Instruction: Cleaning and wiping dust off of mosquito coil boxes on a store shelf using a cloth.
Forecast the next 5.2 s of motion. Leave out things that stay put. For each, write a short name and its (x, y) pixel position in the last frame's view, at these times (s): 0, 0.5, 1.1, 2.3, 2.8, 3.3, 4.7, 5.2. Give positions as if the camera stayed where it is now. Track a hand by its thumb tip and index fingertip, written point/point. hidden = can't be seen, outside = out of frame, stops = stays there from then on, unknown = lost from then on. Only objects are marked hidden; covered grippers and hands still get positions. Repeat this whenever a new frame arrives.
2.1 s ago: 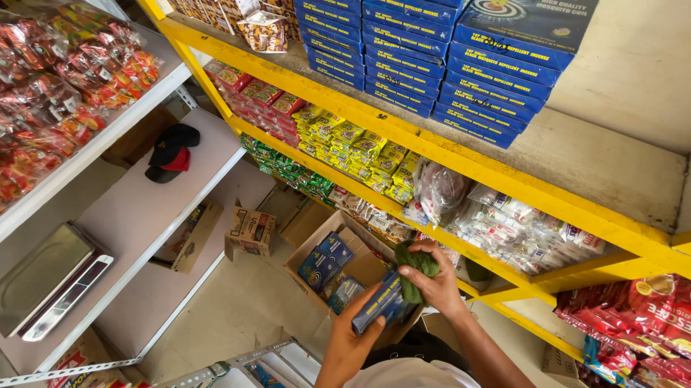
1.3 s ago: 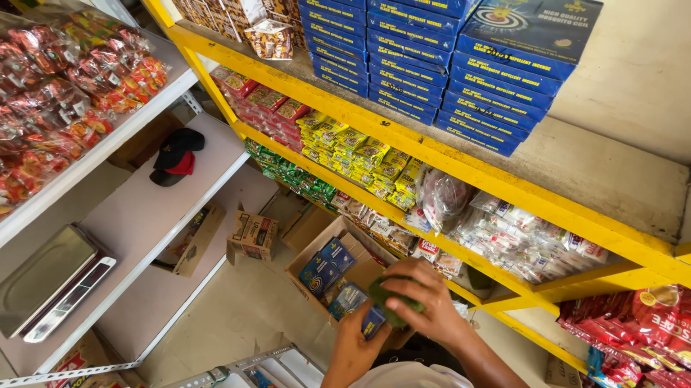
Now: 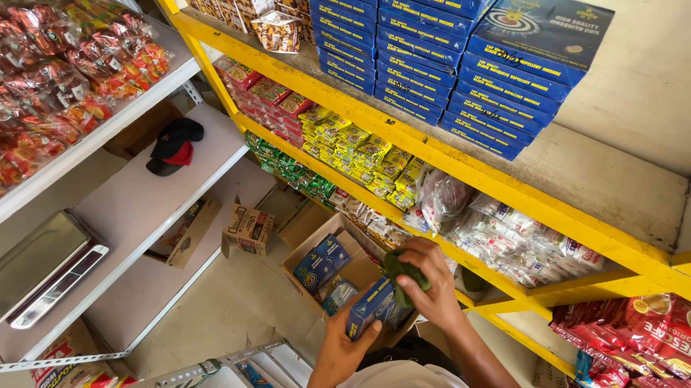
blue mosquito coil box: (379, 305) (390, 306) (380, 309) (373, 301) (350, 294) (358, 295) (355, 322) (352, 331)
dark green cloth: (404, 274) (420, 270) (408, 269) (407, 273) (369, 282) (342, 308) (354, 287) (346, 294)
left hand: (380, 326)/(376, 292) (393, 330)/(388, 287) (374, 327)/(365, 291) (340, 337)/(351, 285) (315, 316)/(329, 278) (324, 317)/(345, 302) (342, 323)/(347, 297) (332, 326)/(344, 301)
right hand: (394, 277)/(399, 261) (414, 259)/(417, 253) (412, 251)/(404, 243) (408, 247)/(401, 237) (369, 288)/(367, 262) (341, 311)/(333, 281) (351, 286)/(346, 279) (344, 301)/(337, 290)

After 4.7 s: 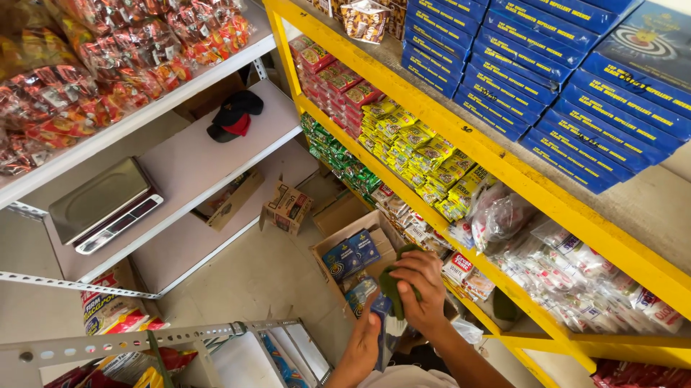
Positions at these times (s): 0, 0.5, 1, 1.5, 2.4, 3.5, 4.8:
blue mosquito coil box: (385, 318) (383, 326) (401, 321) (399, 307) (404, 307) stops
dark green cloth: (398, 283) (388, 288) (421, 274) (392, 302) (381, 323) (384, 315) (403, 300)
left hand: (374, 316)/(380, 292) (365, 316)/(379, 295) (381, 338)/(388, 296) (394, 342)/(393, 334) (394, 345)/(395, 324) (390, 342)/(390, 319) (393, 337)/(395, 297)
right hand: (396, 282)/(391, 274) (385, 295)/(379, 283) (410, 265)/(413, 257) (374, 318)/(379, 305) (369, 340)/(371, 328) (374, 318)/(379, 310) (392, 320)/(396, 294)

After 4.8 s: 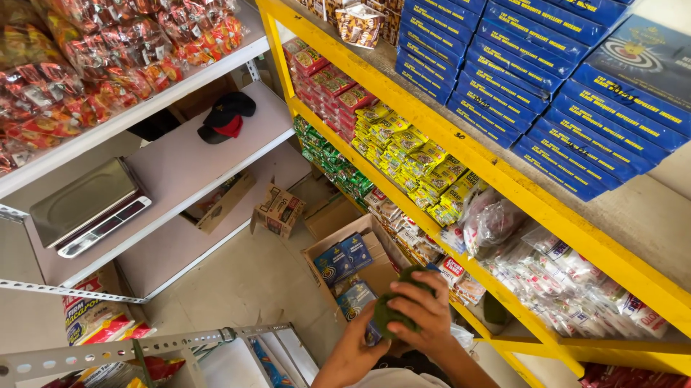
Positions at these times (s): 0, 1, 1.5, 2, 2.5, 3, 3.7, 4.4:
blue mosquito coil box: (397, 311) (395, 338) (397, 330) (396, 313) (383, 292) (391, 283) (397, 309) (399, 325)
dark green cloth: (396, 308) (420, 310) (379, 327) (428, 279) (419, 277) (376, 306) (384, 280) (417, 283)
left hand: (385, 345)/(388, 304) (394, 379)/(400, 314) (386, 356)/(388, 335) (388, 356)/(386, 313) (383, 333)/(380, 312) (352, 316)/(372, 302) (359, 308)/(385, 294) (381, 328)/(392, 319)
right hand: (385, 328)/(389, 302) (407, 309)/(416, 298) (370, 335)/(376, 317) (441, 260)/(430, 250) (424, 273)/(427, 249) (375, 323)/(374, 279) (380, 295)/(380, 264) (408, 290)/(406, 278)

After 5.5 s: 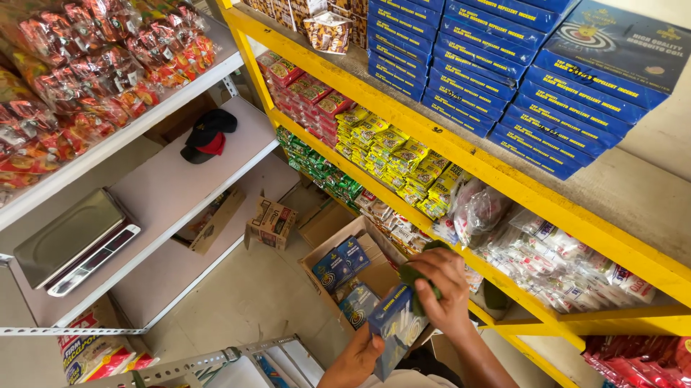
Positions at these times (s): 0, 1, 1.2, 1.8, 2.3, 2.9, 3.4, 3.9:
blue mosquito coil box: (399, 323) (385, 296) (380, 301) (372, 301) (380, 306) (380, 285) (380, 278) (416, 258)
dark green cloth: (421, 276) (393, 299) (408, 277) (387, 280) (378, 291) (370, 318) (402, 299) (451, 294)
left hand: (379, 340)/(392, 304) (366, 321)/(376, 308) (353, 324)/(371, 309) (350, 322)/(368, 313) (355, 318)/(377, 304) (327, 307)/(368, 289) (349, 302)/(362, 265) (386, 310)/(379, 277)
right hand: (414, 280)/(408, 266) (384, 311)/(395, 291) (404, 273)/(408, 259) (387, 289)/(388, 256) (379, 307)/(375, 281) (354, 358)/(356, 296) (392, 320)/(398, 264) (460, 276)/(452, 256)

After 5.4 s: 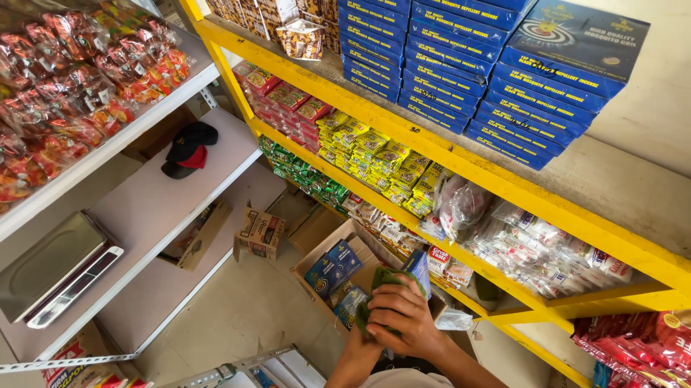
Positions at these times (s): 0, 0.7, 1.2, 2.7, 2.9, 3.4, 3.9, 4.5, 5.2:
blue mosquito coil box: (406, 289) (409, 289) (390, 317) (408, 293) (400, 301) (408, 294) stops
dark green cloth: (378, 299) (379, 292) (400, 281) (386, 301) (392, 293) (384, 304) (384, 294) (386, 294) (388, 306)
left hand: (389, 336)/(382, 310) (381, 337)/(381, 325) (389, 343)/(389, 311) (388, 332)/(391, 301) (389, 343)/(391, 320) (391, 336)/(391, 304) (385, 338)/(381, 313) (387, 334)/(385, 305) (381, 341)/(384, 316)
right hand: (367, 326)/(370, 319) (360, 329)/(364, 321) (384, 307)/(395, 291) (364, 339)/(360, 327) (380, 316)/(377, 300) (370, 332)/(367, 318) (369, 325)/(365, 312) (370, 323)/(368, 309) (367, 336)/(373, 323)

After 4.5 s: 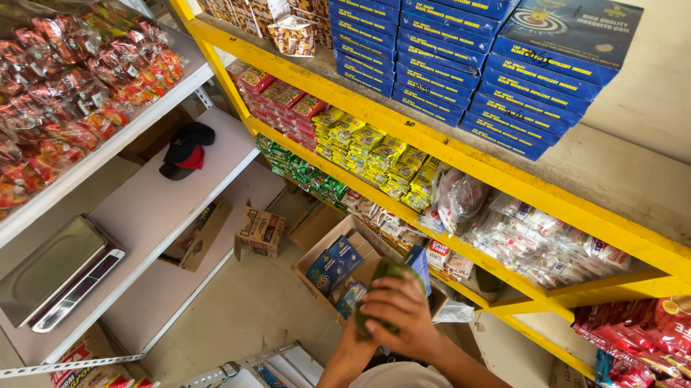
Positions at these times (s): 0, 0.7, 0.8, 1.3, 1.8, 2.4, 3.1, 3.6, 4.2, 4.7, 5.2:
blue mosquito coil box: (406, 286) (408, 289) (406, 288) (399, 299) (393, 310) (393, 317) (390, 318) (388, 312) (394, 312) (387, 307) (396, 290)
dark green cloth: (380, 291) (383, 303) (381, 298) (389, 288) (407, 266) (416, 278) (399, 285) (401, 271) (406, 273) (391, 282) (377, 298)
left hand: (384, 331)/(381, 303) (379, 338)/(381, 313) (384, 335)/(385, 311) (386, 338)/(387, 314) (382, 342)/(382, 300) (392, 348)/(395, 302) (389, 334)/(387, 309) (386, 334)/(382, 300) (388, 339)/(389, 300) (383, 329)/(378, 302) (380, 332)/(381, 313)
right hand: (365, 321)/(362, 307) (363, 333)/(369, 320) (365, 326)/(368, 310) (370, 312)/(369, 301) (394, 275)/(394, 268) (400, 277)/(409, 270) (373, 304)/(376, 298) (380, 290)/(386, 282) (398, 269)/(394, 262) (375, 294)/(380, 289) (354, 333)/(354, 310)

